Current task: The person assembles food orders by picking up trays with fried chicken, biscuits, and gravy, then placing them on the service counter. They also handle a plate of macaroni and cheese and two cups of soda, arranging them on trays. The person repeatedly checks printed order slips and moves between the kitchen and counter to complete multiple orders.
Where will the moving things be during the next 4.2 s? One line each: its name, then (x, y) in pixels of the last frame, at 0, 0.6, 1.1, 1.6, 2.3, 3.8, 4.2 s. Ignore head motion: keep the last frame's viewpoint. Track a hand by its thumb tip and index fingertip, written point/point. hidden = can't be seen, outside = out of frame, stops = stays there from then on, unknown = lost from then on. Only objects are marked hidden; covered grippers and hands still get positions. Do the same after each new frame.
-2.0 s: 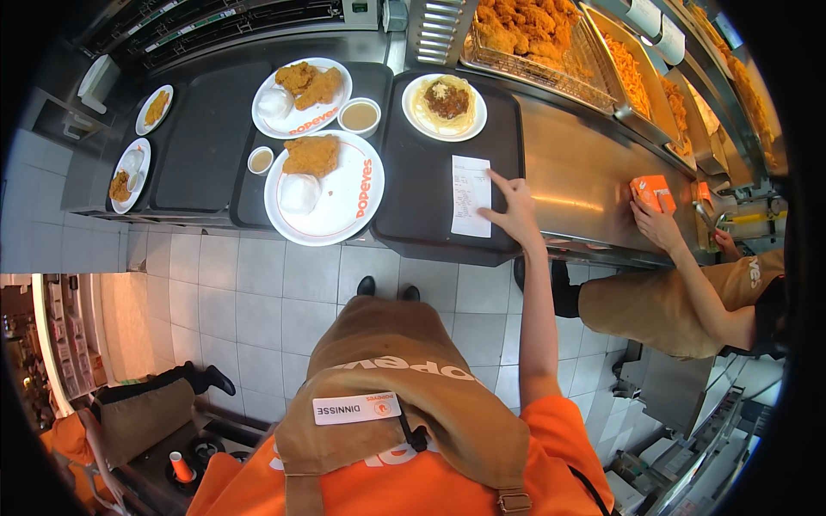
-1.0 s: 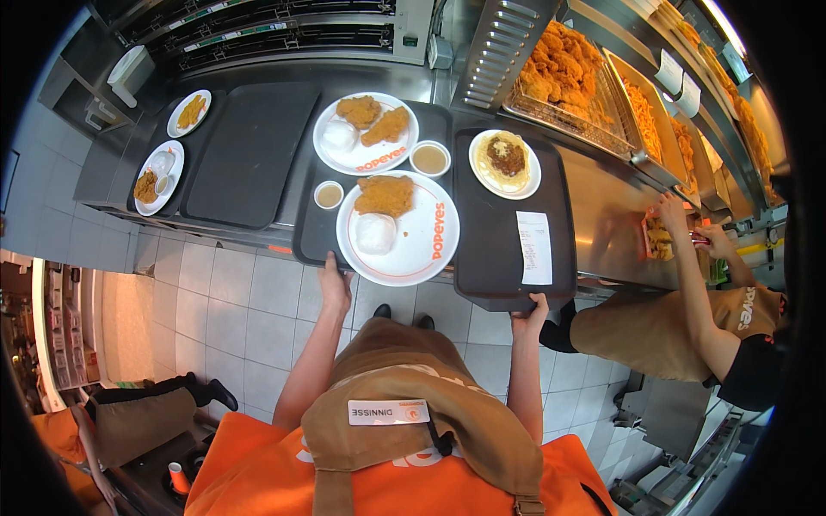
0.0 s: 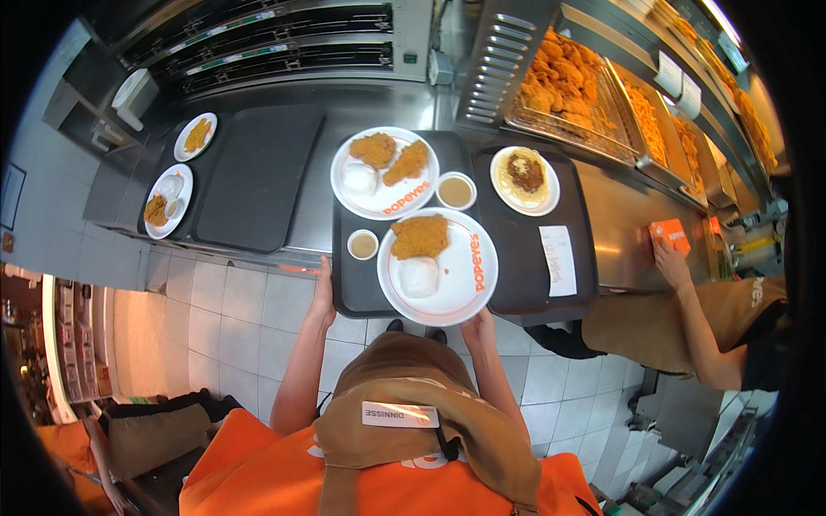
dark tray with two fried chicken plates and gravy cups: (408, 222) (405, 238) (396, 237) (397, 241) (385, 236) (384, 245) (351, 204)
left hand: (322, 254)/(342, 262) (345, 248)/(350, 252) (338, 259)/(350, 260) (368, 277)/(367, 276) (370, 288)/(361, 286) (361, 289)/(360, 280) (318, 241)/(318, 235)
right hand: (475, 298)/(467, 286) (488, 318)/(481, 306) (499, 295)/(490, 284) (502, 230)/(488, 222) (468, 206)/(458, 204) (459, 214)/(446, 213) (438, 207)/(426, 202)

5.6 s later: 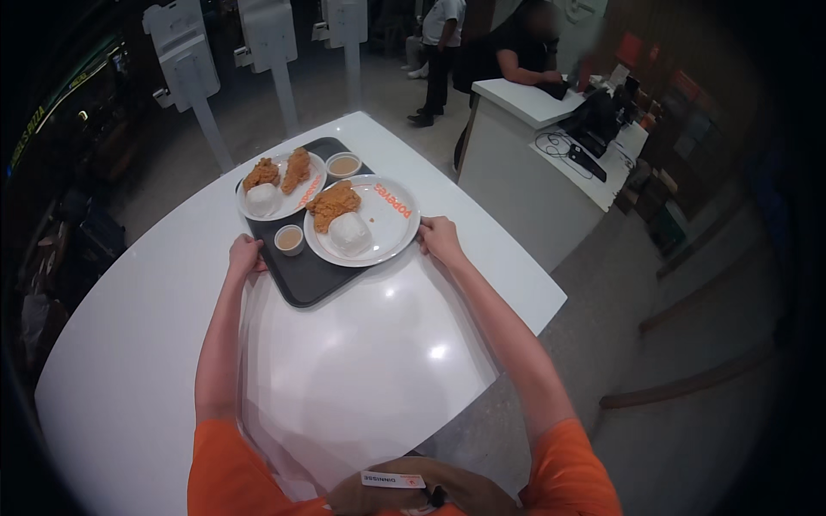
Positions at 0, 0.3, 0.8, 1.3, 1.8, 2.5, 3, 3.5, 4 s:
left hand: (264, 250)/(260, 254) (251, 202)/(240, 222) (587, 496)/(579, 491) unknown
right hand: (428, 236)/(421, 241) (494, 347)/(500, 320) outside unknown

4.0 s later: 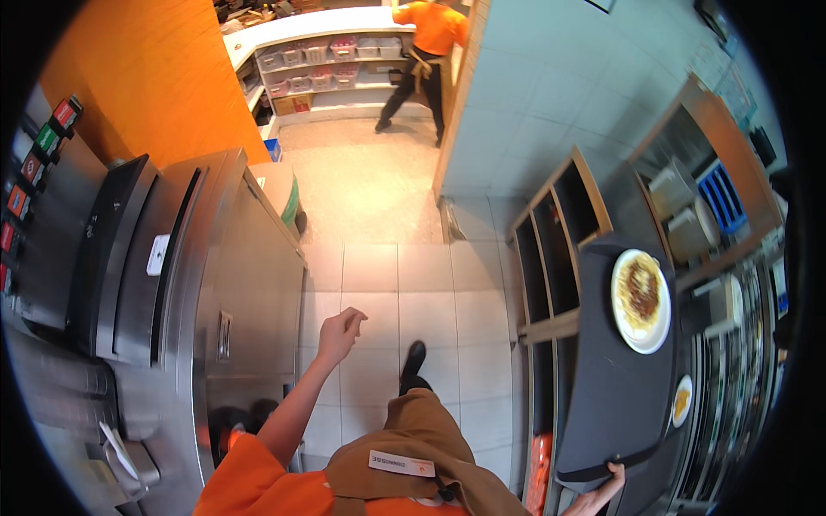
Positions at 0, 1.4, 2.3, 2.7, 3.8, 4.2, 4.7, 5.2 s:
dark tray with a plate of pasta: (622, 361) (366, 40) (364, 22) (366, 21) (377, 12) stops
printed order slip: hidden hidden (391, 12) (391, 11) (371, 16) stops
left hand: (359, 316)/(363, 320) (343, 51)/(342, 51) (344, 34)/(341, 33) (343, 27)/(343, 25) (360, 18)/(356, 18) (362, 28)/(360, 28) (360, 28)/(364, 25) (362, 22)/(365, 18)
right hand: (611, 461)/(611, 447) (380, 45)/(383, 45) (365, 29)/(363, 34) (393, 24)/(395, 23) (365, 31)/(363, 26) (366, 33)/(363, 28) (368, 33)/(364, 28) (372, 21)/(382, 18)

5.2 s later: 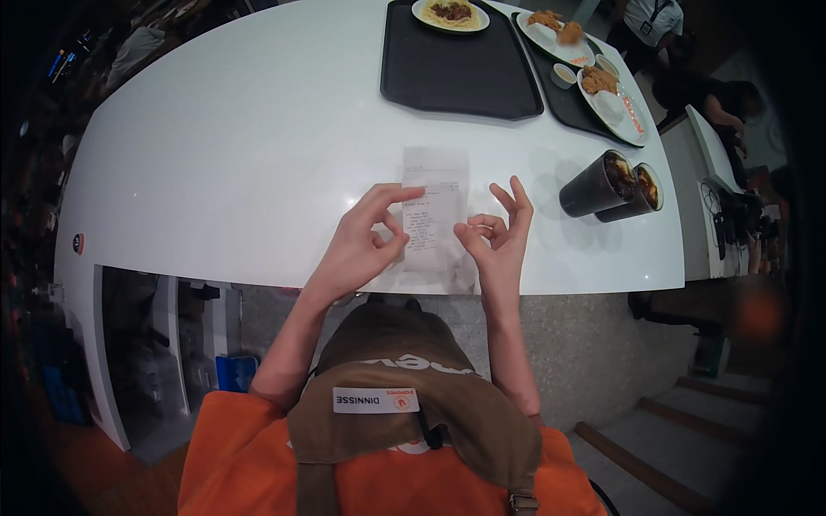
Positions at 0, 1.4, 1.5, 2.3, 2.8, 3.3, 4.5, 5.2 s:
printed order slip: (435, 213) (423, 201) (423, 197) (410, 184) (410, 184) (410, 184) (410, 184) (413, 191)
cup of iced cola: (596, 184) (596, 184) (596, 184) (599, 185) (599, 162) (532, 53) (504, 47) (504, 47)
cup of iced cola: (638, 193) (638, 193) (638, 193) (634, 194) (637, 129) (583, 84) stops
left hand: (404, 241)/(423, 196) (405, 231)/(418, 190) (404, 228)/(409, 189) (595, 220)/(584, 164) (598, 196)/(581, 141) (547, 86)/(516, 45) (371, 108)/(346, 108) (383, 217)/(376, 203)
right hand: (458, 229)/(509, 183) (473, 241)/(517, 197) (537, 243)/(588, 225) (598, 209)/(615, 193) (610, 147)/(626, 129) (560, 96)/(588, 85) (533, 229)/(546, 198) (446, 221)/(475, 193)

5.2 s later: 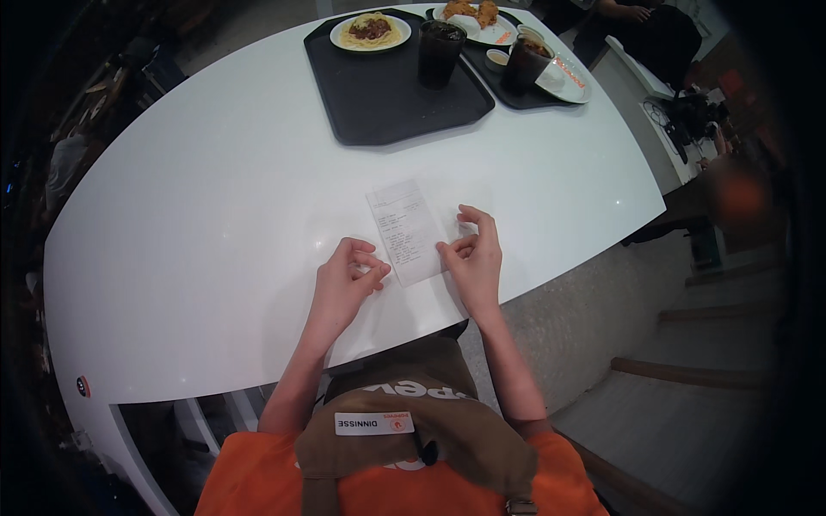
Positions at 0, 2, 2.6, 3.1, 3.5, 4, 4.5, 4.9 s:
printed order slip: (407, 232) outside (531, 515) outside outside outside outside outside
left hand: (386, 267)/(372, 255) outside (535, 515)/(537, 515) outside outside unknown
right hand: (444, 246)/(462, 211) outside outside/(526, 512) outside outside outside outside outside

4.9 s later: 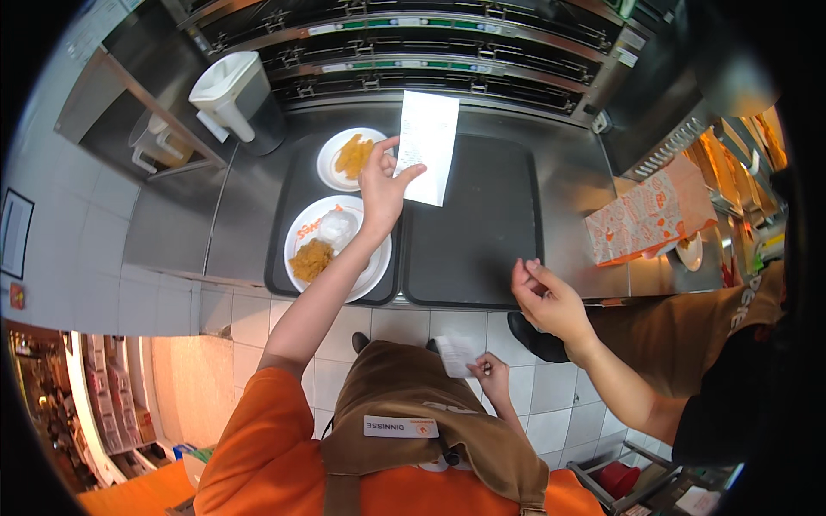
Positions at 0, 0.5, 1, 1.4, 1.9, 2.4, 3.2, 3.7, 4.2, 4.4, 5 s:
long printed order slip: (427, 147) (302, 166) (286, 181) (232, 231) (103, 357) (81, 385) (79, 381) (75, 348) (72, 317) (75, 308) (76, 307)
printed order slip: (457, 356) (452, 230) (451, 231) (443, 238) (443, 238) hidden hidden hidden hidden hidden hidden
left hand: (421, 168)/(400, 142) (309, 187)/(280, 172) (292, 202)/(265, 190) (244, 250)/(216, 236) (123, 374)/(95, 365) (100, 396)/(82, 400) (86, 388)/(77, 384) (82, 353)/(75, 351) (76, 319)/(71, 319) (80, 311)/(74, 312) (82, 307)/(77, 310)
right hand: (472, 363)/(479, 364) (457, 234)/(482, 209) (456, 233)/(478, 206) (298, 234)/(295, 206) (114, 357)/(100, 334) (86, 379)/(75, 362) (81, 372)/(75, 359) (77, 342)/(72, 333) (74, 310)/(70, 304) (77, 301)/(74, 298) (75, 304)/(74, 306)

